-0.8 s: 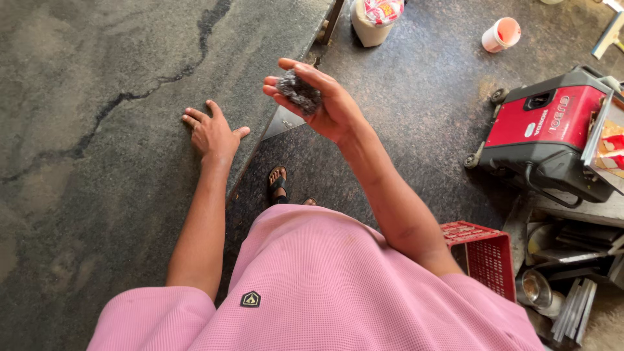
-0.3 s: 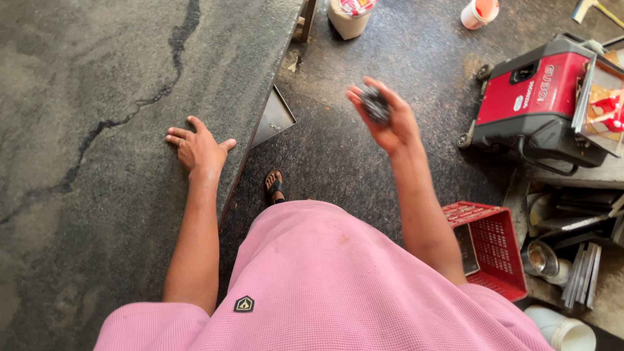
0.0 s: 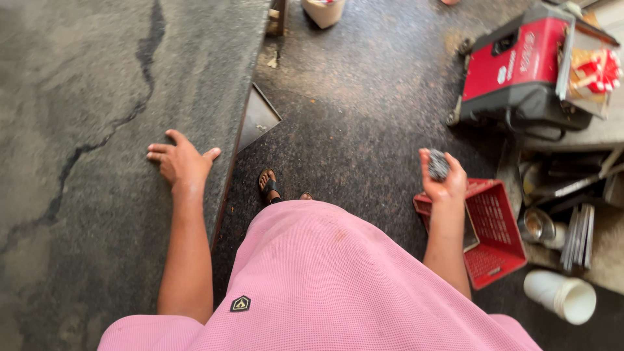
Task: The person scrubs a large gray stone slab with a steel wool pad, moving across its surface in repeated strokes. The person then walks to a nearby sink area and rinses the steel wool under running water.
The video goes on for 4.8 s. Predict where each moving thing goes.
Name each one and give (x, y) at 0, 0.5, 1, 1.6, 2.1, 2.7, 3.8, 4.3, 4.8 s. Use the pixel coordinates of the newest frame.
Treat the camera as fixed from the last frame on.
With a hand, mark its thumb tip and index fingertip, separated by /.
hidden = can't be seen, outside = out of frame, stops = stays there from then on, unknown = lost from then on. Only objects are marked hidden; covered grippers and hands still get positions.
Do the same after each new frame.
steel wool pad: (438, 165) (491, 245) (500, 247) (553, 230) (599, 252) outside outside outside hidden
left hand: (217, 149)/(164, 130) (286, 99)/(267, 73) (329, 96)/(312, 74) (400, 93)/(383, 80) (440, 100)/(422, 101) (617, 35)/(603, 34) unknown
right hand: (446, 152)/(430, 149) (507, 239)/(494, 230) (517, 244)/(504, 235) (570, 229)/(562, 222) (620, 254)/(608, 245) outside outside outside outside

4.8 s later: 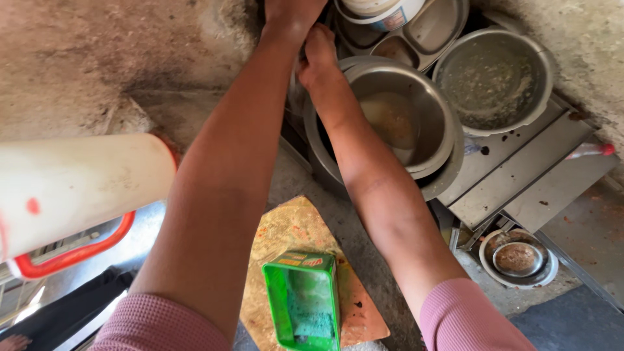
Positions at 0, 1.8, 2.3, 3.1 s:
steel wool pad: hidden hidden (295, 172) outside
left hand: outside (286, 86)/(284, 66) (179, 216)/(175, 225) outside

